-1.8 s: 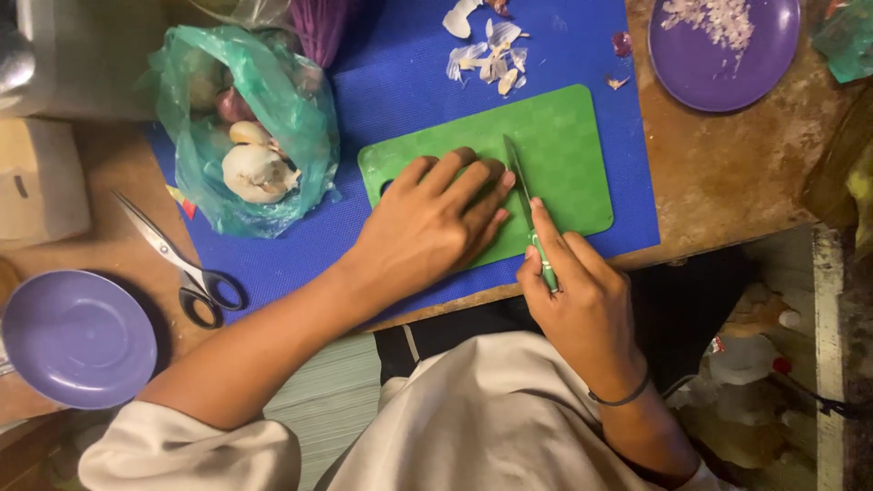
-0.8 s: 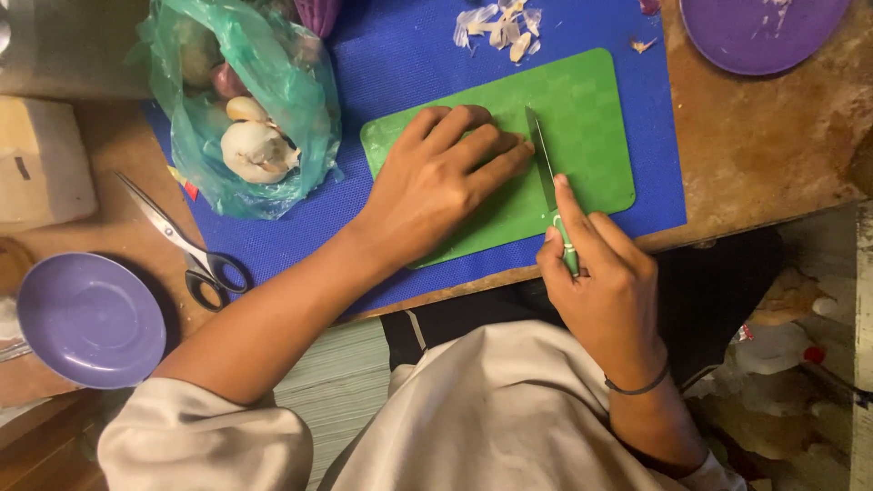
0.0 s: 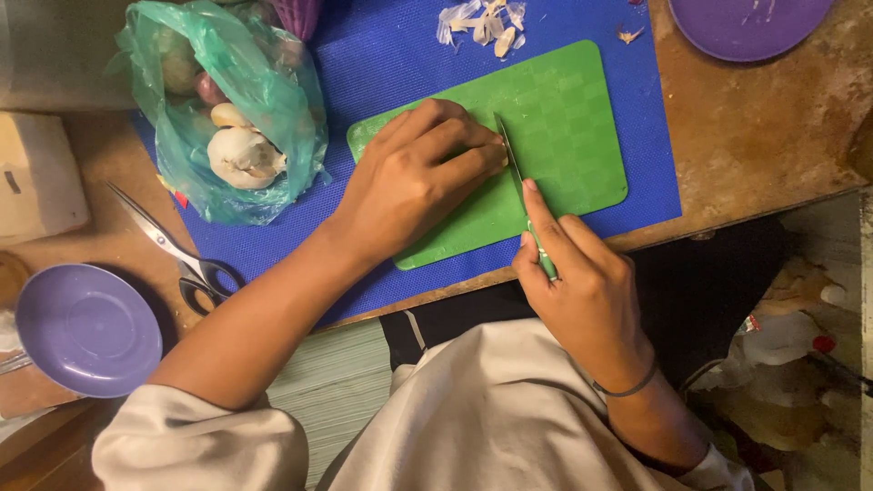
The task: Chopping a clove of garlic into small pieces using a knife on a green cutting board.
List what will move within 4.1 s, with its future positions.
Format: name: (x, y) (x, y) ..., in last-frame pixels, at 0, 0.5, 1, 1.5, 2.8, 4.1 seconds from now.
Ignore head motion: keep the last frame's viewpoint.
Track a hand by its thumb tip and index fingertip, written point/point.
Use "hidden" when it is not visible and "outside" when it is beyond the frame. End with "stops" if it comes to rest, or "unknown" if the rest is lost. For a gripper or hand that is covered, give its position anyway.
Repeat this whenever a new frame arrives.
left hand: (497, 157)/(497, 148) (495, 157)/(496, 148) (508, 145)/(499, 137) (502, 167)/(497, 169) (500, 157)/(497, 149) (500, 158)/(495, 147)
right hand: (535, 231)/(525, 184) (540, 225)/(524, 178) (547, 216)/(533, 164) (543, 236)/(532, 186) (555, 230)/(541, 186) (534, 234)/(522, 186)

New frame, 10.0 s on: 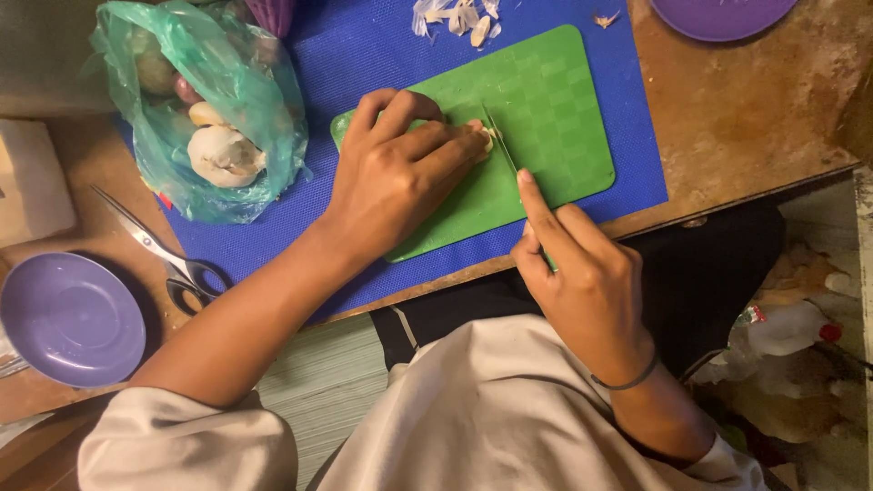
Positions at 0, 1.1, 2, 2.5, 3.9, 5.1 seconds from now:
green-handled knife: (518, 181) (511, 181) (510, 186) (502, 173) (517, 179) (505, 173)
right hand: (544, 221)/(520, 176) (537, 218)/(515, 175) (533, 224)/(509, 180) (527, 209)/(500, 167) (540, 216)/(518, 171) (529, 210)/(501, 164)

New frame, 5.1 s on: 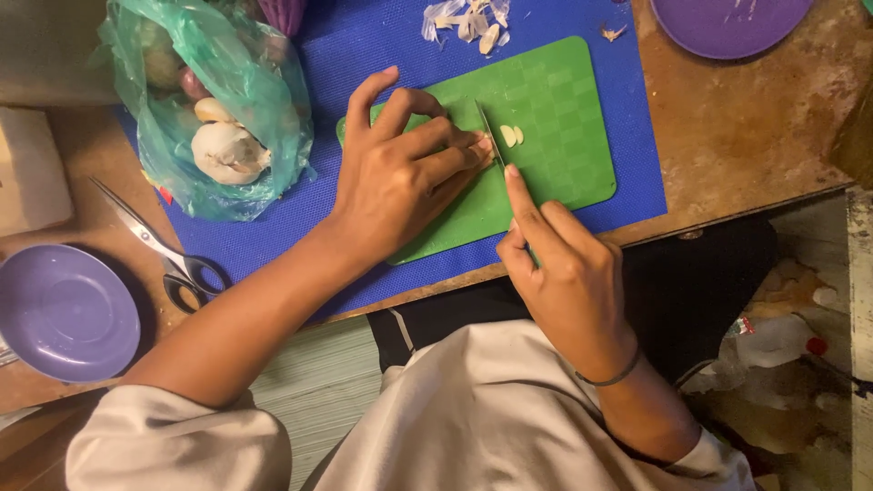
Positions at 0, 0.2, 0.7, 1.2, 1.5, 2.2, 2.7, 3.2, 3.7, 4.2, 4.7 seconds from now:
right hand: (531, 217)/(506, 171) (533, 224)/(509, 179) (533, 229)/(508, 185) (529, 215)/(504, 172) (546, 218)/(524, 176) (534, 230)/(513, 183) (534, 228)/(511, 184) (531, 231)/(510, 185) (532, 223)/(505, 177) (530, 227)/(504, 182) (545, 215)/(520, 169)

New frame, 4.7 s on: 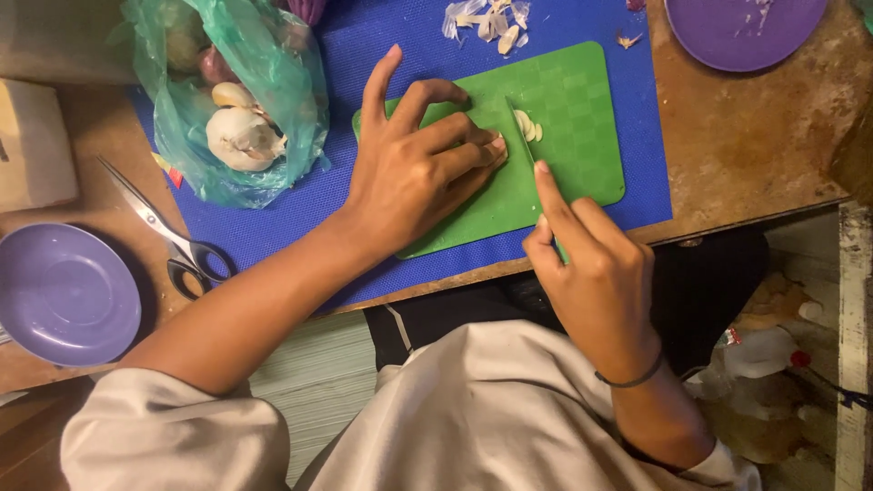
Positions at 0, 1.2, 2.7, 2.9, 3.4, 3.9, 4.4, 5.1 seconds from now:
green-handled knife: (536, 173) (525, 191) (521, 188) (531, 188) (524, 186) (523, 187) (524, 189) (518, 179)
right hand: (557, 215)/(537, 167) (541, 230)/(526, 184) (539, 228)/(520, 183) (554, 228)/(531, 183) (544, 229)/(526, 181) (542, 227)/(524, 179) (545, 227)/(523, 183) (540, 221)/(519, 174)

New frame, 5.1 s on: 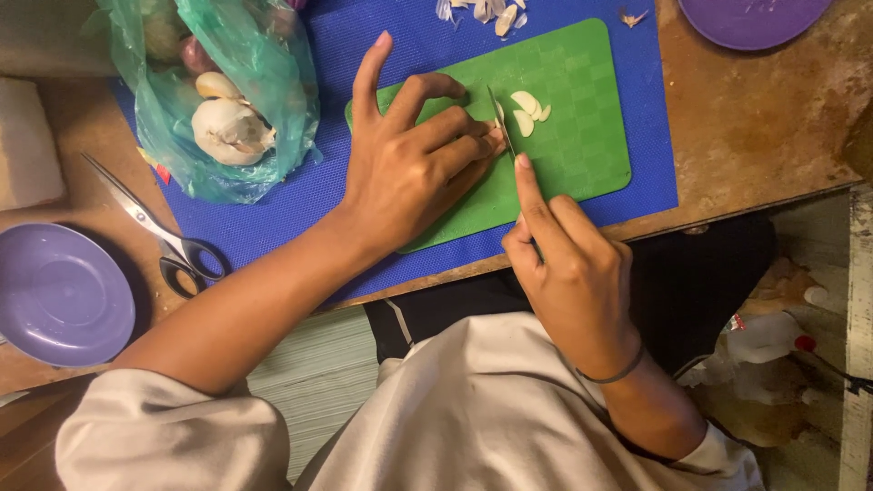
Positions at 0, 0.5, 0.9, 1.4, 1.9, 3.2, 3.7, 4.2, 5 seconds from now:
green-handled knife: (517, 168) (518, 165) (519, 160) (516, 166) (528, 173) (554, 175) (548, 179) (575, 177) (579, 191)
left hand: (506, 126)/(484, 146) (505, 126)/(488, 139) (504, 125)/(493, 138) (504, 127)/(487, 138) (505, 125)/(484, 143) (458, 127)/(466, 112) (472, 172)/(491, 137) (448, 130)/(460, 91) (495, 134)/(483, 120)
right hand: (540, 211)/(518, 163) (540, 209)/(517, 161) (541, 202)/(517, 156) (541, 210)/(516, 162) (552, 213)/(527, 167) (600, 211)/(547, 170) (582, 211)/(535, 178) (608, 205)/(593, 180) (600, 209)/(595, 196)

